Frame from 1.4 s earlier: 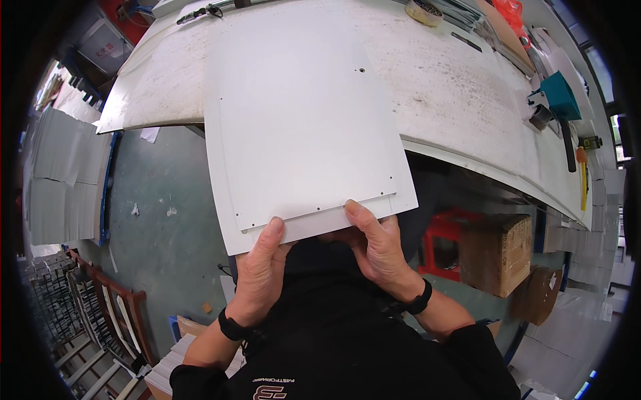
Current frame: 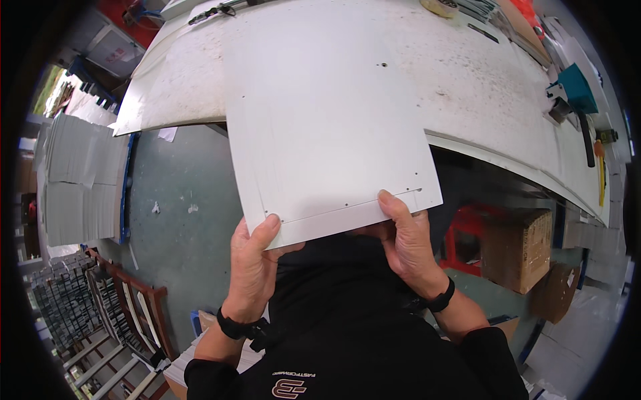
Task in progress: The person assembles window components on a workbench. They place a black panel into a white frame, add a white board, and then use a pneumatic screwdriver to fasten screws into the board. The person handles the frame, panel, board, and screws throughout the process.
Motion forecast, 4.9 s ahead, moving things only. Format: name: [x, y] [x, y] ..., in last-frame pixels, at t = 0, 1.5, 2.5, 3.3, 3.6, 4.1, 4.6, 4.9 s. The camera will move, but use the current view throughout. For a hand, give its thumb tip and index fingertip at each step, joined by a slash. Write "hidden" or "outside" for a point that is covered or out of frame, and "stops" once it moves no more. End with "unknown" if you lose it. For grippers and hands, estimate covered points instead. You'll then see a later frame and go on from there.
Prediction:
white board with holes: [322, 110] [386, 59] [384, 67] [380, 62] [377, 62] [383, 86] [374, 93] [374, 107]
white window frame: [335, 222] [366, 108] [393, 125] [359, 114] [360, 118] [375, 127] [371, 122] [371, 122]
left hand: [273, 213]/[281, 199] [492, 147]/[501, 159] [365, 109]/[367, 70] [267, 108]/[279, 71] [261, 107]/[276, 69] [258, 108]/[275, 72] [290, 42]/[300, 14] [297, 42]/[303, 12]
right hand: [386, 189]/[375, 175] [489, 173]/[504, 145] [456, 153]/[476, 118] [369, 86]/[382, 41] [353, 73]/[366, 33] [308, 40]/[318, 5] [305, 40]/[316, 7] [334, 45]/[344, 13]

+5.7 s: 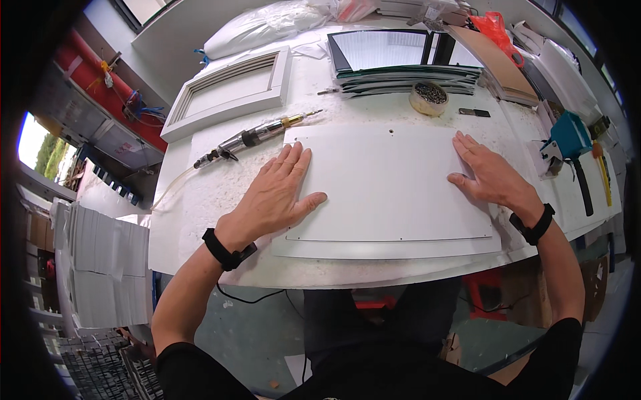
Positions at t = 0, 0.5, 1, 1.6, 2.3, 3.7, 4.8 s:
white board with holes: [391, 185] [380, 177] stops
pneumatic screwdriver: [252, 137] [252, 137] [213, 121] [511, 41] [536, 109] [530, 106] [480, 177]
handful of small screws: hidden hidden hidden hidden [426, 96] [393, 154] [393, 154]
small metal screw: hidden hidden hidden hidden hidden [383, 152] [303, 238]
left hand: [321, 197]/[302, 152] [214, 175]/[209, 150] [166, 137]/[163, 122] [323, 130]/[327, 120] [426, 97]/[428, 90] [378, 155]/[377, 150] [298, 241]/[299, 238]
right hand: [454, 179]/[460, 140] [378, 138]/[371, 107] [237, 128]/[226, 110] [497, 5]/[491, 7] [525, 94]/[521, 90] [524, 90]/[519, 88] [539, 96]/[512, 91]

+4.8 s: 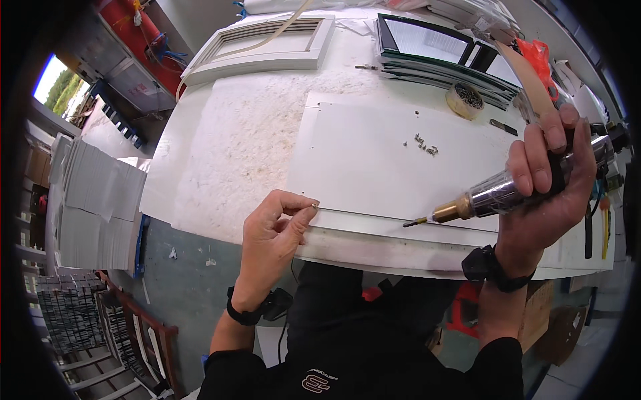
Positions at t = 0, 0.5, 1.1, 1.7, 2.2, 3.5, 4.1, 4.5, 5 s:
pneumatic screwdriver: [516, 186] [373, 161] [361, 170] [309, 136] [291, 147] [260, 165] [385, 114] [540, 126] [522, 121]
small metal screw: [316, 205] [339, 218] [340, 214] [325, 200] [327, 201] [304, 207] [316, 205] stops
small metal screw: hidden hidden hidden hidden hidden hidden hidden [408, 144] [392, 145]
left hand: [311, 207]/[311, 204] [310, 220]/[312, 216] [312, 219]/[312, 213] [306, 209]/[313, 197] [303, 213]/[315, 199] [302, 223]/[308, 203] [302, 223]/[306, 203] [396, 151]/[392, 142] [389, 145]/[388, 144]
right hand: [588, 130]/[567, 117] [463, 43]/[404, 40] [459, 57]/[387, 47] [298, 31]/[276, 46] [251, 61]/[261, 66] [210, 113]/[240, 137] [354, 21]/[344, 63] [573, 76]/[540, 62] [586, 92]/[552, 64]

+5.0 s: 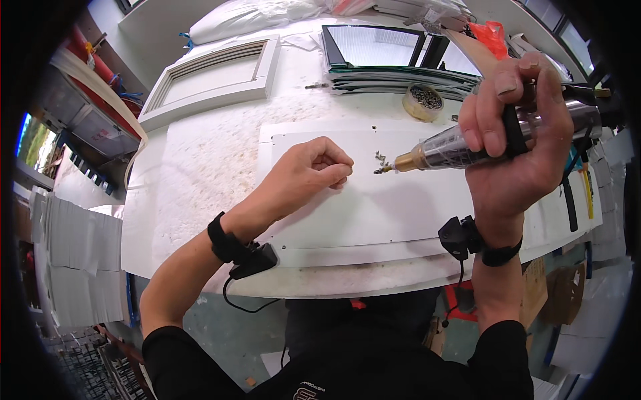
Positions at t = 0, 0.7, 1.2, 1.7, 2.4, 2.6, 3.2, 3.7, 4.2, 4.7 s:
pneumatic screwdriver: [486, 138] [411, 128] [367, 88] [281, 67] [278, 73] [275, 75] [277, 69] [510, 119] [528, 157] [548, 180]
small metal screw: [351, 168] [328, 182] [315, 161] [289, 133] [280, 136] [282, 136] stops
left hand: [347, 170]/[346, 168] [315, 183]/[316, 177] [299, 161]/[302, 156] [280, 139]/[288, 134] [277, 164]/[281, 144] [277, 173]/[284, 152] [274, 169]/[285, 150] [365, 161]/[366, 148] [371, 151]/[372, 146] [371, 161]/[370, 156]
right hand: [560, 92]/[518, 65] [507, 43]/[435, 25] outside/[349, 8] [245, 20]/[252, 40] [241, 31]/[252, 56] [236, 34]/[252, 62] [236, 24]/[246, 45] [545, 71]/[511, 64] [566, 125]/[542, 108] [579, 153]/[561, 138]

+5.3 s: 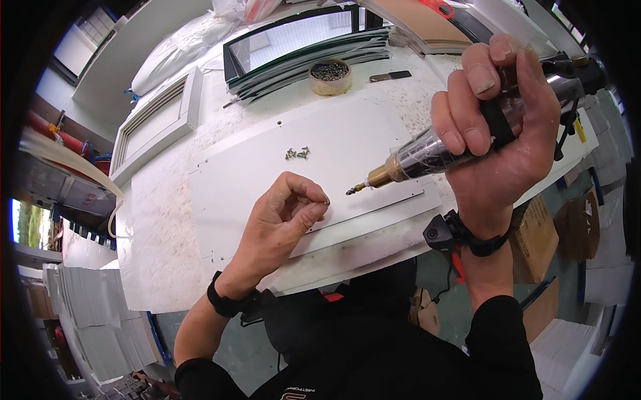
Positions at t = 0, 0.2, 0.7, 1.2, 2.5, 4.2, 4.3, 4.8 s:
pneumatic screwdriver: [466, 135] [448, 137] [424, 134] [390, 32] [386, 29] [360, 15] [356, 10] [345, 9]
small metal screw: [327, 203] [327, 203] [331, 204] [348, 108] [367, 95] [380, 92] stops
left hand: [324, 208]/[317, 198] [324, 210]/[314, 197] [326, 209]/[317, 194] [342, 116]/[339, 107] [349, 106]/[352, 94] [336, 95]/[347, 88] [335, 87]/[344, 81] [336, 58]/[342, 50]
right hand: [540, 66]/[500, 56] [523, 59]/[480, 49] [486, 36]/[432, 37] outside outside/[360, 15] [331, 18]/[332, 21] [329, 20]/[328, 20] [329, 24]/[323, 18]

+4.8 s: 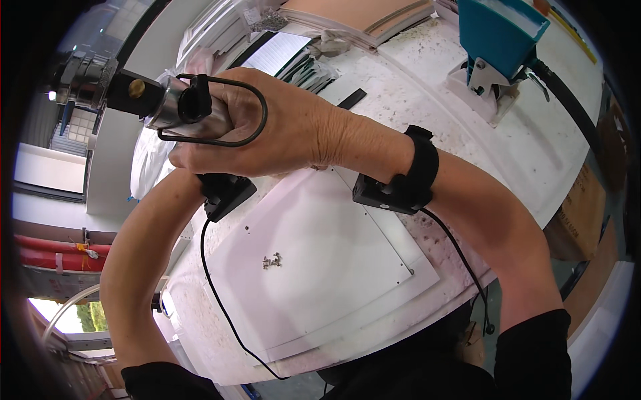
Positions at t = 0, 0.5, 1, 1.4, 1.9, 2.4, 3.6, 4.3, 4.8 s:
pneumatic screwdriver: [195, 115] [188, 123] [204, 115] [227, 128] [247, 134] [242, 136] [398, 242] [359, 328] [351, 332]
small metal screw: [316, 171] [316, 172] [316, 172] [318, 178] [310, 179] [310, 178] [311, 185] stops
small metal screw: hidden hidden hidden hidden hidden hidden [265, 258] [318, 296] [321, 295]
left hand: [270, 124]/[272, 107] [282, 129]/[282, 110] [317, 271]/[302, 196] [385, 282]/[342, 197] [387, 276]/[347, 199] [388, 273]/[350, 200] [263, 264]/[258, 264] [310, 299]/[310, 285] [311, 298]/[310, 282]
right hand: [182, 172]/[187, 141] [185, 186]/[195, 148] [174, 170]/[192, 146] [172, 159]/[189, 143] [179, 140]/[211, 141] [192, 145]/[226, 150] [409, 120]/[366, 198] [475, 283]/[355, 331] [432, 308]/[345, 329]

